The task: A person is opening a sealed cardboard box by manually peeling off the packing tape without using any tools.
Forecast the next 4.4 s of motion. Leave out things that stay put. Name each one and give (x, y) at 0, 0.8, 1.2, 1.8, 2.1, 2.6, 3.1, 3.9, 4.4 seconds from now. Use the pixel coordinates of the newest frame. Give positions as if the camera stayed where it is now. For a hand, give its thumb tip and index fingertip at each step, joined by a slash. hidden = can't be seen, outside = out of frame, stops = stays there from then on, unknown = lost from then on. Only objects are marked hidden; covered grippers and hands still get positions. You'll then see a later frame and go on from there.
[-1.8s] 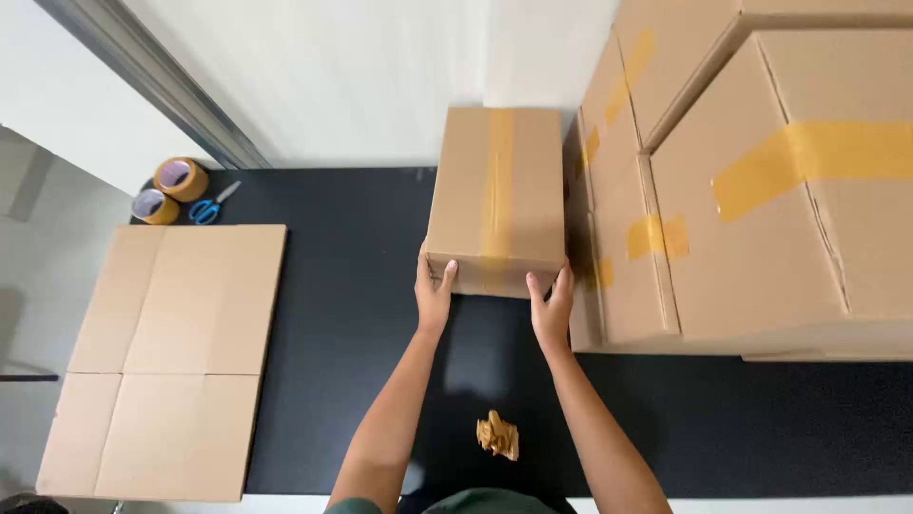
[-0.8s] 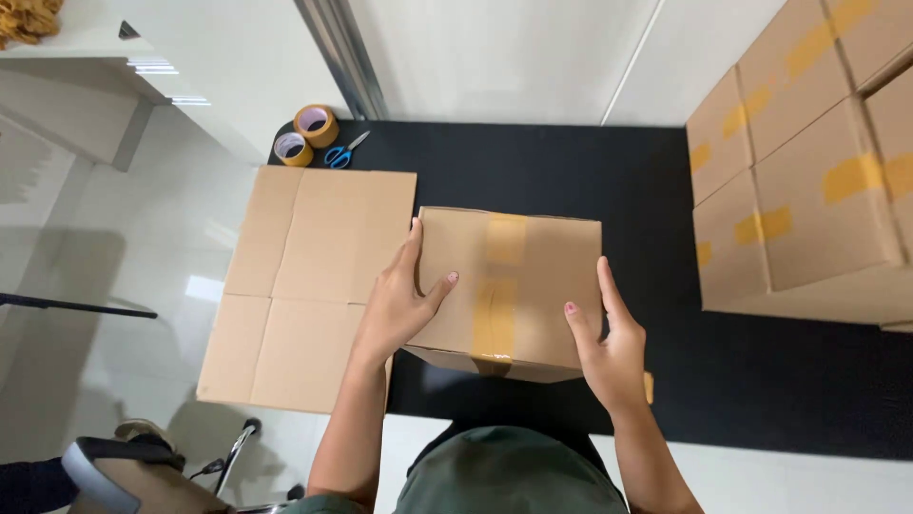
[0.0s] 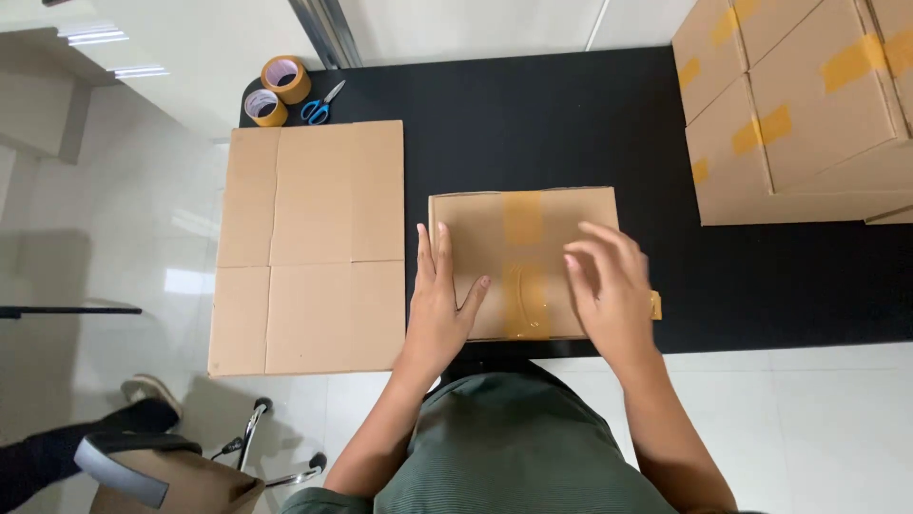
small cardboard box: (522, 264) (528, 264) (530, 264) (529, 265) (528, 261) (509, 228) (508, 222) (515, 216) (524, 219)
strip of yellow packing tape: (525, 301) (525, 301) (525, 301) (526, 299) (526, 297) (529, 268) (558, 296) (566, 301) (563, 292)
left hand: (487, 280)/(442, 220) (490, 276)/(444, 218) (488, 276)/(444, 218) (486, 276)/(443, 220) (484, 275)/(444, 219) (506, 292)/(468, 234) (533, 310)/(476, 235) (543, 305)/(480, 231) (509, 302)/(462, 195)
right hand: (569, 259)/(568, 250) (548, 258)/(545, 263) (547, 260)/(545, 267) (537, 258)/(544, 266) (535, 257)/(544, 269) (538, 231)/(541, 237) (670, 180)/(643, 198) (572, 291)/(585, 313) (579, 286)/(584, 291)

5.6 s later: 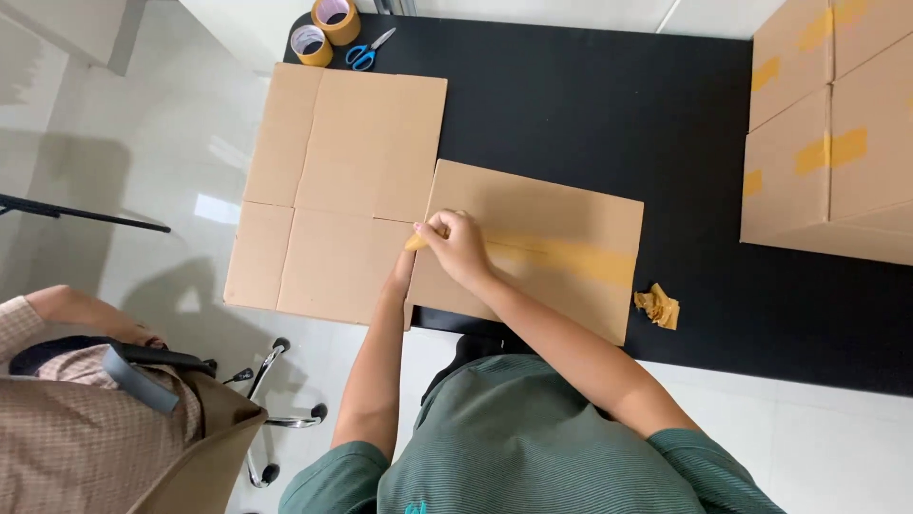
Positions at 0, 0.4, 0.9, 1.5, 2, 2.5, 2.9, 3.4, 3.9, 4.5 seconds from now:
strip of yellow packing tape: (418, 243) (425, 251) (431, 255) (448, 251) (452, 246) (454, 237) (453, 234) (465, 238) (475, 253) (521, 256)
left hand: (424, 220)/(427, 210) (429, 233)/(438, 217) (438, 284)/(416, 214) (451, 279)/(433, 198) (436, 263)/(432, 205) (435, 258)/(428, 203) (431, 258)/(427, 208) stops
right hand: (418, 227)/(428, 235) (423, 236)/(434, 243) (428, 241)/(438, 248) (443, 245)/(456, 249) (437, 238)/(449, 237) (435, 237)/(445, 228) (434, 238)/(443, 227) (445, 237)/(457, 230) (465, 249)/(479, 247) (528, 254)/(539, 253)

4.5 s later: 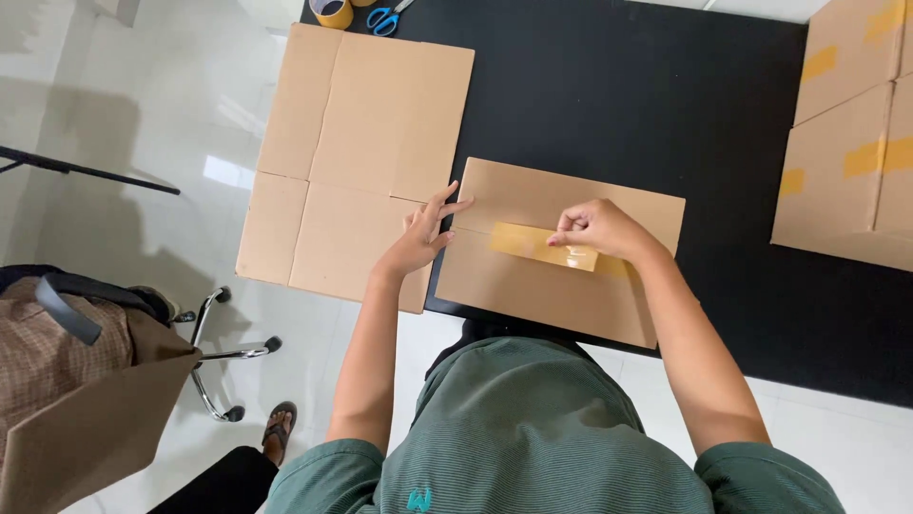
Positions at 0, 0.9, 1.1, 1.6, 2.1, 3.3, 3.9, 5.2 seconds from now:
strip of yellow packing tape: (545, 247) (566, 242) (545, 227) (497, 225) (501, 231) (526, 231) (528, 226) (635, 261)
left hand: (452, 237)/(458, 185) (533, 264)/(533, 209) (541, 251)/(535, 224) (490, 220)/(497, 218) (493, 249)/(500, 220) (526, 248)/(517, 219) (503, 249)/(504, 214) (508, 247)/(500, 204)
right hand: (553, 245)/(564, 245) (574, 211)/(573, 218) (556, 188)/(559, 204) (486, 205)/(505, 206) (500, 233)/(507, 223) (527, 231)/(524, 217) (507, 228)/(539, 229) (691, 254)/(680, 248)

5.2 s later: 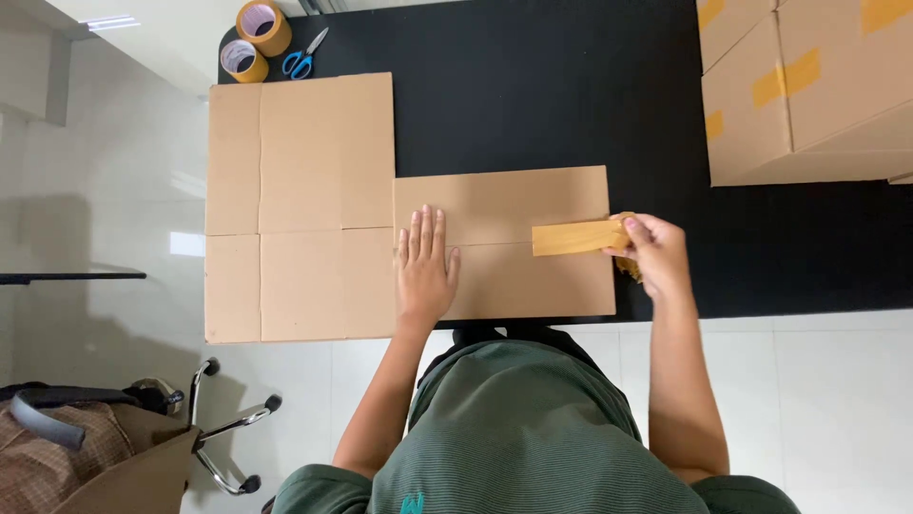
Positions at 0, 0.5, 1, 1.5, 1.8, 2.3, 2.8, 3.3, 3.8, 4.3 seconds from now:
strip of yellow packing tape: (582, 237) (584, 237) (561, 238) (541, 241) (535, 238) (554, 237) (555, 235) (580, 239) (610, 241) (607, 239)
left hand: (458, 252)/(440, 214) (458, 247)/(444, 211) (521, 245)/(516, 212) (521, 242)/(533, 231) (519, 245)/(527, 225) (522, 241)/(531, 223) (515, 254)/(509, 220) (524, 249)/(508, 210) stops
right hand: (630, 218)/(620, 214) (582, 238)/(606, 223) (556, 226)/(550, 205) (543, 231)/(548, 220) (544, 231)/(551, 204) (537, 239)/(565, 223) (529, 233)/(562, 237) (584, 241)/(597, 237) (632, 238)/(625, 236) (625, 233)/(615, 226)

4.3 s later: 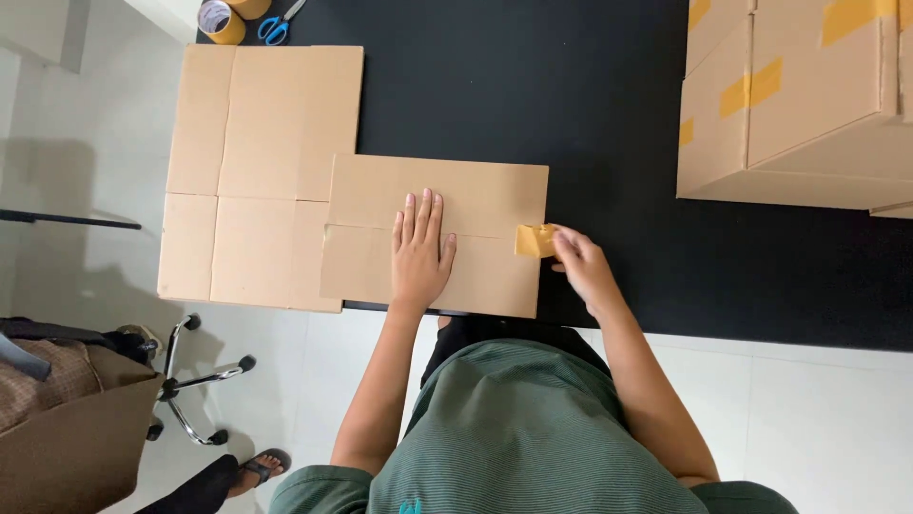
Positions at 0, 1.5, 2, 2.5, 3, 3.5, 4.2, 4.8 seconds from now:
strip of yellow packing tape: (536, 240) (551, 241) (574, 244) (557, 252) (563, 248) (554, 243) (548, 255) (602, 236)
right hand: (552, 235)/(550, 228) (563, 235)/(562, 234) (596, 238)/(592, 237) (575, 251)/(567, 252) (565, 242)/(565, 237) (563, 235)/(559, 235) (542, 242)/(547, 243) (613, 243)/(607, 237)

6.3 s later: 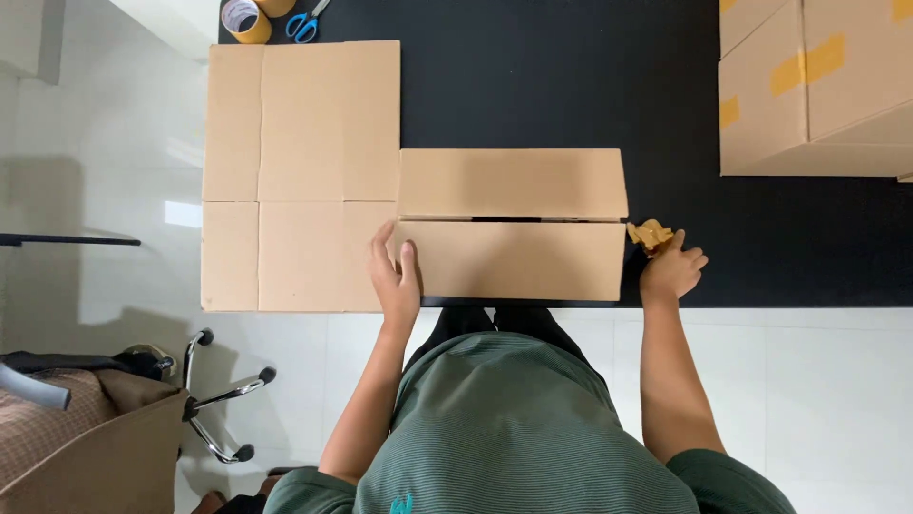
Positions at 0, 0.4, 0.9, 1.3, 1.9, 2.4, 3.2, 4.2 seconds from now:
small cardboard box: (509, 224) (510, 224) (510, 229) (511, 230) (505, 233) (508, 223) (506, 212) (522, 210)
strip of yellow packing tape: (649, 231) (678, 217) (673, 218) (668, 222) (671, 224) hidden hidden hidden
crumpled wad of yellow tape: (652, 237) (673, 218) (667, 219) (664, 223) (665, 225) stops
left hand: (407, 247)/(394, 226) (387, 259)/(399, 266) (437, 303)/(420, 266) (420, 302)/(410, 288) (416, 225)/(436, 175) (421, 142)/(422, 130) (459, 234)/(467, 238) (372, 237)/(393, 211)
right hand: (665, 253)/(681, 234) (672, 245)/(706, 226) (671, 246)/(712, 215) (668, 242)/(691, 237) (675, 241)/(695, 237) (649, 195)/(647, 190) (574, 234)/(547, 235) (673, 228)/(659, 203)

